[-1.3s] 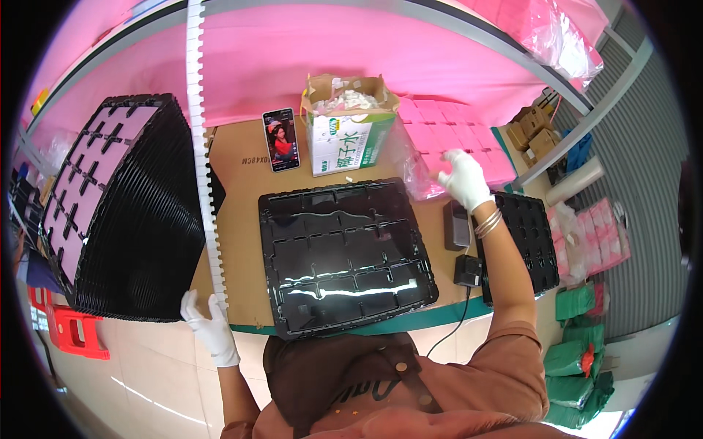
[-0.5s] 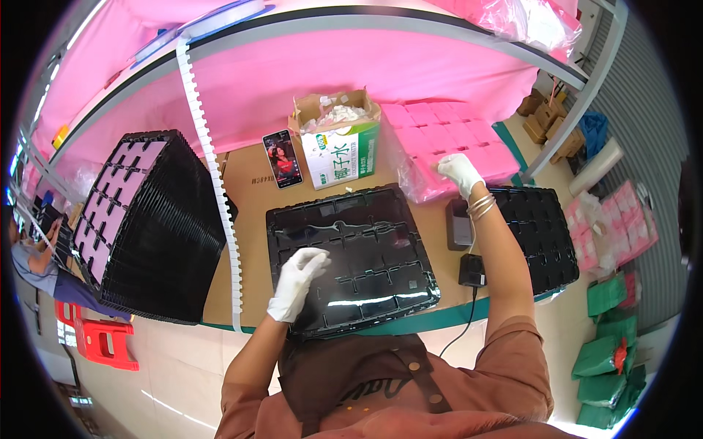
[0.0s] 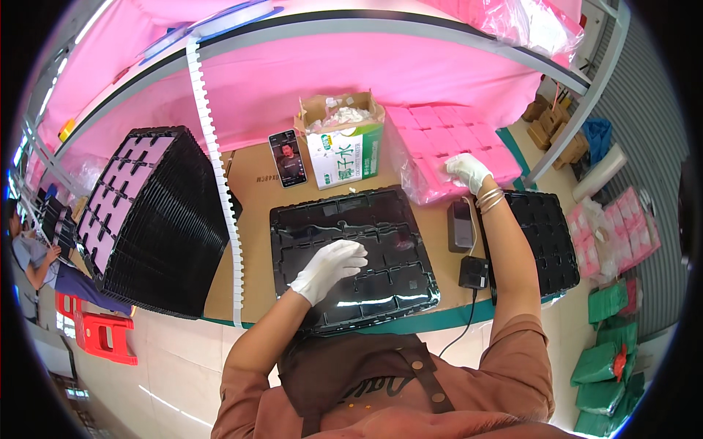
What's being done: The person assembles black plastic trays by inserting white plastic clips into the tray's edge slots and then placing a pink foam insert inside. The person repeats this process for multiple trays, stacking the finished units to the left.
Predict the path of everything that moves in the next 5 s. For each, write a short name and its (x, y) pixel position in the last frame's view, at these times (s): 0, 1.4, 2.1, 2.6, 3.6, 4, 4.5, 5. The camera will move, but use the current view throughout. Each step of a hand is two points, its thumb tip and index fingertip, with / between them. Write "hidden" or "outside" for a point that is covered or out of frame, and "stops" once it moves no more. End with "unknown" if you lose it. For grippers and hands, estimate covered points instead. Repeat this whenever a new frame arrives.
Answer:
black plastic tray: (354, 260) (354, 260) (354, 260) (354, 260) (354, 260) (351, 258) (220, 211) (122, 187)
pink foam insert: (448, 137) (335, 251) (351, 255) (351, 257) (349, 257) (349, 256) (219, 212) (121, 185)
left hand: (354, 248)/(361, 248) (291, 258)/(279, 247) (296, 276)/(279, 251) (295, 280)/(275, 259) (326, 331)/(315, 298) (292, 297)/(279, 296) (173, 318)/(148, 299) (93, 259)/(93, 264)
right hand: (444, 167)/(441, 171) (388, 233)/(402, 231) (409, 251)/(417, 236) (415, 249)/(423, 234) (416, 267)/(415, 268) (430, 264)/(437, 257) (436, 263)/(434, 245) (382, 297)/(379, 291)

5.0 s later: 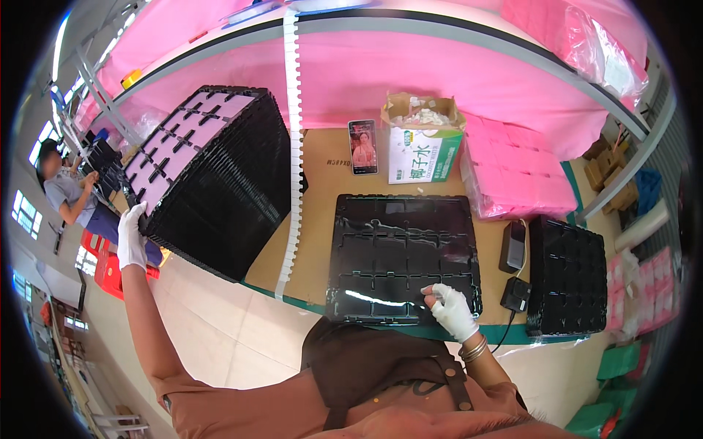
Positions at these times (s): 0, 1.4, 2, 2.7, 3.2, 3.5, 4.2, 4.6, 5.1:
long white strip of tabs: (295, 148) (295, 168) (305, 160) (296, 162) (312, 159) (310, 158) (310, 152) (322, 153) (314, 159)
small white tab: hidden hidden hidden hidden hidden (443, 220) (458, 219) stops
left hand: (142, 202)/(140, 207) (312, 240)/(315, 240) (314, 247)/(317, 256) (314, 244)/(317, 251) (321, 249)/(329, 249) (330, 256)/(334, 256) (323, 253)/(327, 255) (338, 247)/(343, 248) (341, 245)/(345, 245)
right hand: (428, 300)/(427, 292) (327, 271)/(328, 271) (366, 215)/(366, 213) (342, 249)/(352, 241) (338, 274)/(340, 270) (451, 215)/(449, 214) (462, 219)/(463, 211) (357, 264)/(359, 259) (377, 275)/(383, 273)

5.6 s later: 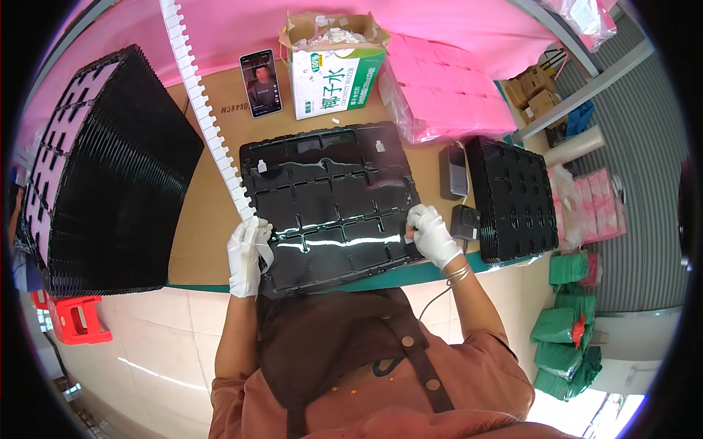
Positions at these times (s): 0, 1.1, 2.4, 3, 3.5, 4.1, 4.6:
long white strip of tabs: (204, 115) (212, 126) (226, 137) (227, 139) (228, 139) (229, 139) (222, 132)
left hand: (254, 222)/(261, 221) (268, 224)/(275, 221) (254, 223)/(261, 224) (254, 223)/(262, 224) unknown
right hand: (413, 234)/(413, 231) (291, 258)/(294, 254) (295, 258)/(297, 256) (295, 258)/(296, 255) (302, 263)/(301, 264) (302, 266)/(301, 265) (331, 99)/(330, 102)

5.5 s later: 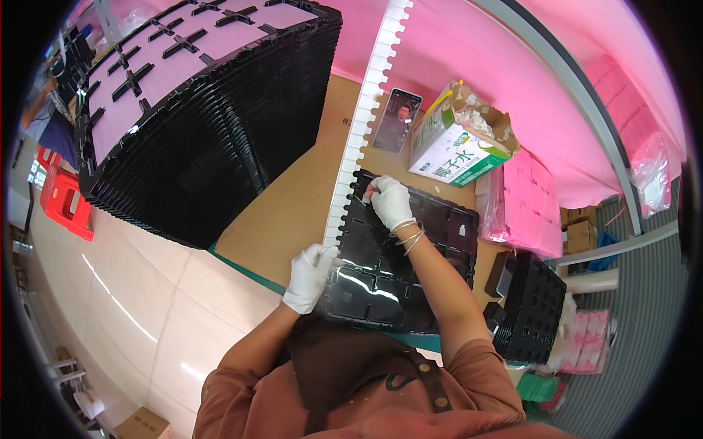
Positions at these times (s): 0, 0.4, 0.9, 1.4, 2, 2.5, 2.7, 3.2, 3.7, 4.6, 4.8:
left hand: (333, 250)/(334, 256) (333, 251)/(334, 255) (334, 250)/(335, 255) (335, 249)/(336, 255) (327, 248)/(329, 252) (324, 247)/(325, 252) (322, 247)/(324, 252) stops
right hand: (372, 194)/(371, 193) (377, 199)/(373, 198) (370, 191)/(372, 192) (381, 203)/(377, 203) (491, 185)/(485, 177) (460, 228)/(462, 222) (462, 226)/(461, 224) (464, 232)/(463, 231) (482, 180)/(482, 179) (453, 311)/(453, 307) (453, 309)/(453, 307)

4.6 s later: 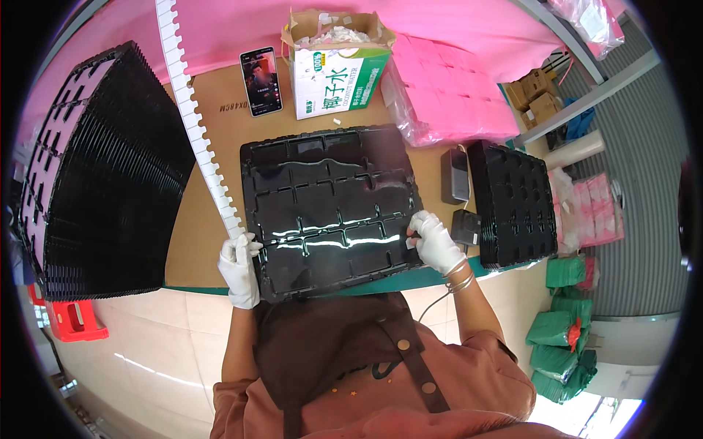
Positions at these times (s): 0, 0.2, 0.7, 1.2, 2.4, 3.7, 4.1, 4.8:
pink foam insert: (450, 85) (450, 85) (450, 85) (450, 85) (450, 85) (457, 81) (428, 121) (336, 217)
long white strip of tabs: (191, 121) (191, 124) (191, 123) (192, 128) (186, 99) stops
left hand: (241, 238)/(247, 240) (241, 238)/(247, 240) (240, 238)/(246, 241) (241, 239)/(246, 239) (239, 236)/(244, 234) (283, 225)/(278, 214) (311, 189)/(355, 196) (281, 216)/(273, 200)
right hand: (416, 238)/(413, 235) (416, 236)/(413, 234) (423, 243)/(420, 244) (417, 241)/(414, 240) (384, 23)/(381, 17) (446, 93)/(440, 96) (395, 192)/(380, 189) (395, 200)/(408, 200)

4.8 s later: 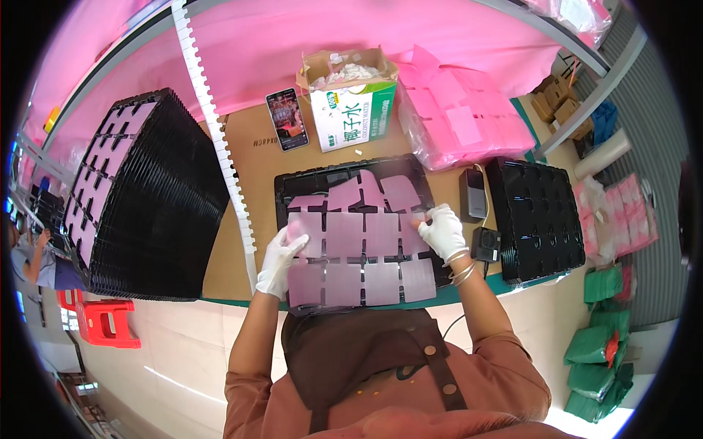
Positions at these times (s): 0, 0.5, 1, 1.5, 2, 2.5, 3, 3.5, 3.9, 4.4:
pink foam insert: (359, 239) (362, 233) (361, 229) (361, 224) (362, 227) (360, 229) (360, 230) (360, 230) (360, 231) (351, 230)
left hand: (308, 238)/(302, 224) (304, 239)/(298, 229) (301, 239)/(292, 228) (299, 237)/(291, 220) (303, 237)/(292, 227) (303, 240)/(291, 231) (316, 211)/(303, 198) (340, 287)/(320, 247) (301, 299)/(282, 284) (285, 304)/(269, 292)
right hand: (417, 223)/(430, 221) (417, 208)/(419, 205) (422, 206)/(422, 199) (423, 205)/(419, 188) (421, 204)/(426, 189) (419, 208)/(425, 192) (396, 172)/(394, 166) (417, 233)/(414, 233) (444, 241)/(452, 235) (462, 234)/(459, 235)

